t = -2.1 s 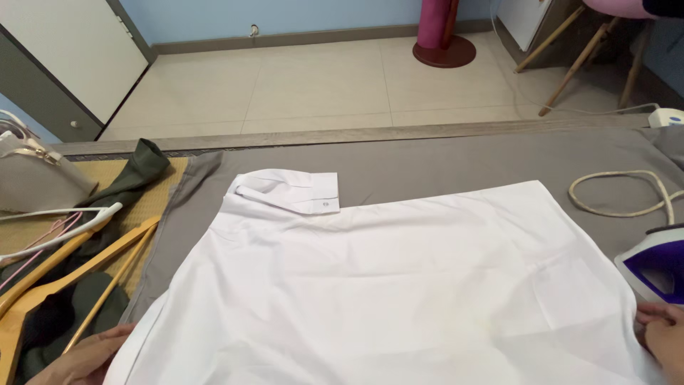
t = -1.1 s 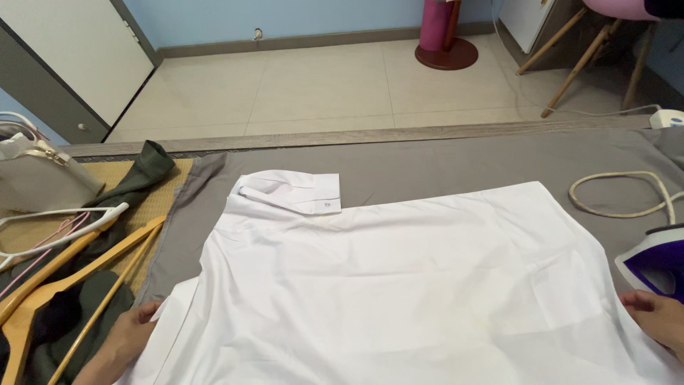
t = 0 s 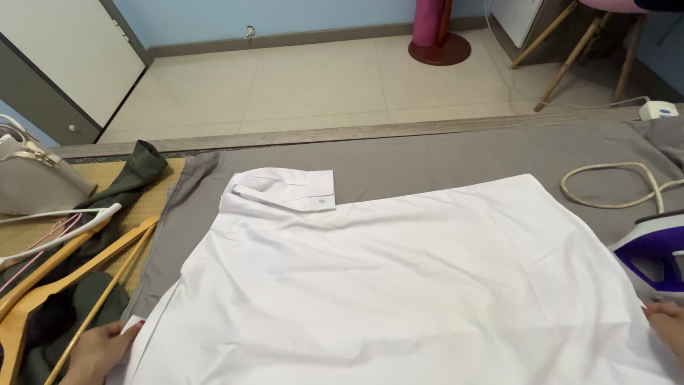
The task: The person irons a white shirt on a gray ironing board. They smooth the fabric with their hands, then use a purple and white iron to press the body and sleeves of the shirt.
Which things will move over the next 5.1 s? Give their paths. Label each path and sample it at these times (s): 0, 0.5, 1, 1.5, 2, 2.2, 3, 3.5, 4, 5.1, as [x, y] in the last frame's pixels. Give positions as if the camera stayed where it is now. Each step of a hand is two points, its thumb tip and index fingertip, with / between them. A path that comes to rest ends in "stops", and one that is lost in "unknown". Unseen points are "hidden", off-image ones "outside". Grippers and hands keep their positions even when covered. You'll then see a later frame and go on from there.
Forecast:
white shirt: [390, 294] [398, 298] [397, 296] [398, 298] [401, 302] [405, 305] [407, 310] [402, 307] [393, 298] [399, 269]
left hand: [146, 321]/[133, 327] [157, 305]/[156, 307] [141, 326]/[134, 347] [144, 340]/[152, 330] [177, 328]/[184, 319] [191, 326]/[196, 314] [163, 341]/[165, 351] [169, 323]/[150, 294] [259, 264]/[249, 245] [324, 192]/[327, 189]
right hand: [635, 304]/[622, 298] [638, 308]/[623, 306] [646, 306]/[629, 310] [641, 298]/[632, 314] [640, 301]/[634, 318] [638, 306]/[633, 323] [641, 309]/[644, 323] [624, 314]/[633, 305] [515, 245]/[511, 227] [501, 181]/[504, 179]

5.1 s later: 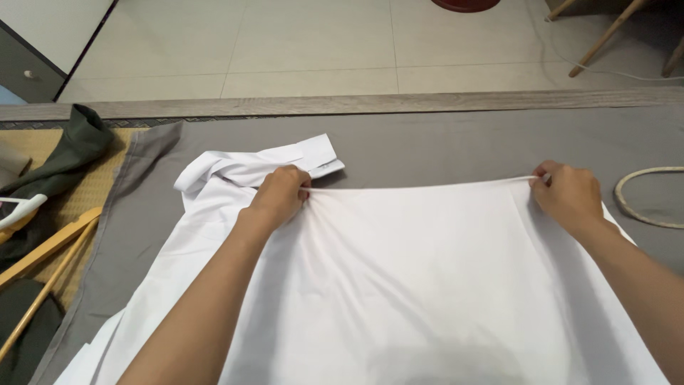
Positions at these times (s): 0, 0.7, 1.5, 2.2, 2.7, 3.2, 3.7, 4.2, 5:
white shirt: [395, 294] [380, 288] [369, 297] [377, 309] [374, 311] [377, 312] [382, 316] [366, 312] [374, 311]
purple and white iron: outside outside outside outside outside outside [646, 314] [559, 370] [620, 355]
left hand: [302, 193]/[306, 189] [203, 235]/[184, 212] [128, 270]/[125, 281] [177, 314]/[154, 285] [164, 323]/[146, 293] [259, 312]/[242, 277] [213, 325]/[200, 291] [130, 351]/[110, 320] [85, 362]/[58, 369]
right hand: [534, 182]/[537, 179] [540, 207]/[551, 183] [550, 260]/[564, 228] [613, 332]/[628, 300] [632, 347]/[644, 315] outside [597, 272]/[650, 282] [489, 359]/[553, 345] [566, 350]/[612, 328]

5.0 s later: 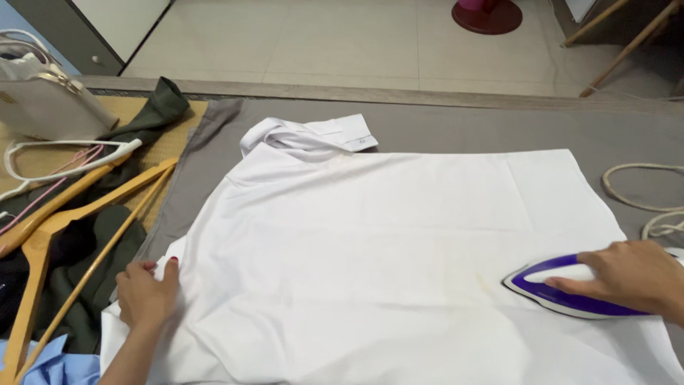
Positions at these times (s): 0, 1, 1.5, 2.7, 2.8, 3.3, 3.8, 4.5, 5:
white shirt: [395, 262] [391, 261] [393, 264] [391, 259] [393, 260] [394, 260] [392, 262] [380, 275] [381, 277]
purple and white iron: [593, 284] [586, 281] [611, 291] [557, 260] [564, 258] [599, 266] [541, 267] [469, 279] [408, 281]
left hand: [173, 263]/[151, 267] [158, 259]/[149, 268] [158, 258]/[149, 269] [154, 259]/[146, 269] [155, 258]/[146, 269] [157, 257]/[148, 268] [155, 260]/[144, 268] [307, 333]/[305, 288] [303, 336]/[294, 291]
right hand: [553, 286]/[593, 276] [547, 288]/[594, 282] [573, 291]/[611, 279] [513, 245]/[568, 258] [520, 240]/[574, 253] [566, 254]/[610, 250] [499, 263]/[548, 264] [431, 286]/[480, 277] [371, 289]/[409, 273]

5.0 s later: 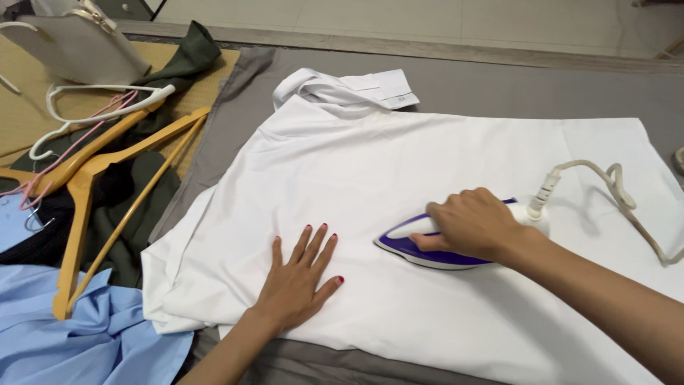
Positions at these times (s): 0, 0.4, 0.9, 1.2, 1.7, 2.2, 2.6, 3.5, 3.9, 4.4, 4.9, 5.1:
purple and white iron: [454, 235] [445, 236] [489, 231] [520, 227] [531, 230] [443, 228] [404, 212] [346, 213] [342, 215] [344, 218] [344, 218] [340, 213]
left hand: [339, 280]/[331, 237] [322, 274]/[311, 233] [330, 266]/[317, 226] [358, 256]/[347, 217] [330, 247]/[327, 214] [314, 248]/[307, 216] [294, 249]/[292, 217] [231, 220]/[205, 199] [202, 214]/[215, 208] [241, 216]/[249, 218] [231, 216]/[227, 227] [215, 203]/[217, 205]
right hand: [414, 239]/[455, 227] [400, 238]/[443, 230] [444, 224]/[486, 222] [477, 217]/[518, 217] [492, 215]/[529, 213] [420, 229]/[435, 218] [372, 205]/[396, 196] [314, 214]/[334, 204] [312, 219]/[333, 206] [317, 215]/[354, 203] [328, 217]/[343, 200] [319, 211]/[337, 195]

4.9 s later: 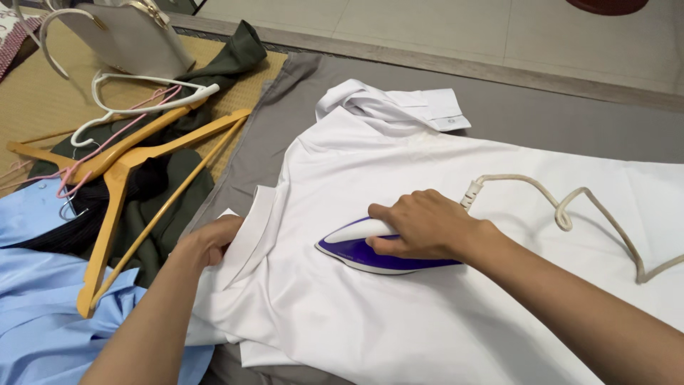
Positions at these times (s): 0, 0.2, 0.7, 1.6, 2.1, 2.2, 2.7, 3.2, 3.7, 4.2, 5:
white shirt: [454, 255] [452, 251] [450, 253] [440, 249] [429, 241] [431, 241] [427, 238] [429, 231] [427, 228] [425, 224] [423, 225]
purple and white iron: [390, 243] [385, 236] [381, 239] [374, 215] [375, 197] [379, 200] [403, 196] [396, 170] [369, 160] [352, 151] [346, 173]
left hand: [262, 224]/[255, 233] [247, 209]/[246, 210] [229, 195]/[232, 209] [273, 172]/[266, 174] [295, 146]/[289, 137] [302, 143]/[297, 132] [301, 127]/[296, 129] [298, 132]/[294, 138] [291, 140]/[282, 149] [273, 153]/[267, 164] [272, 157]/[264, 167]
right hand: [374, 241]/[388, 222] [363, 232]/[382, 216] [356, 231]/[370, 216] [348, 205]/[363, 185] [347, 178]/[364, 162] [349, 181]/[366, 165] [380, 181]/[399, 168] [370, 154]/[391, 142] [339, 139]/[362, 129] [319, 127]/[341, 120] [312, 157]/[335, 148]

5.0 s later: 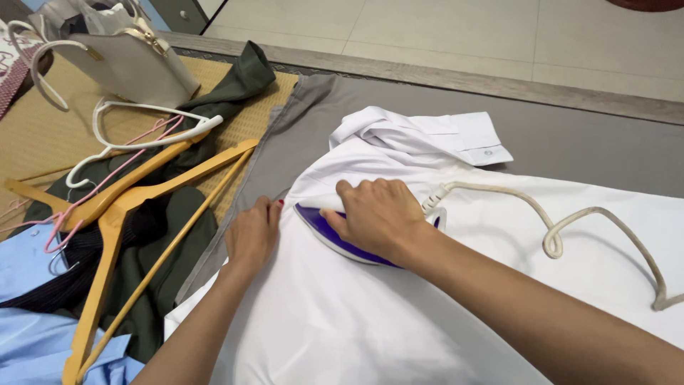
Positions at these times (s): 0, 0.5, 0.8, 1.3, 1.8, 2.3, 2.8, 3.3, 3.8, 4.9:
white shirt: [454, 280] [459, 282] [456, 287] [455, 289] [457, 286] [456, 286] [459, 296] [453, 294] [450, 292] [445, 286]
purple and white iron: [366, 231] [355, 219] [363, 244] [369, 277] [351, 229] [355, 223] [393, 248] [396, 308] [418, 308] [352, 224]
left hand: [280, 204]/[271, 213] [274, 212]/[268, 222] [269, 214]/[265, 224] [265, 216]/[262, 225] [263, 217]/[260, 224] [260, 217]/[257, 229] [268, 217]/[260, 227] [280, 205]/[270, 214] stops
right hand: [325, 215]/[351, 200] [314, 194]/[342, 185] [324, 227]/[352, 215] [336, 269]/[361, 247] [307, 208]/[334, 195] [315, 198]/[344, 187] [358, 219]/[388, 209] [360, 294]/[389, 273] [390, 299]/[415, 272] [314, 200]/[344, 191]

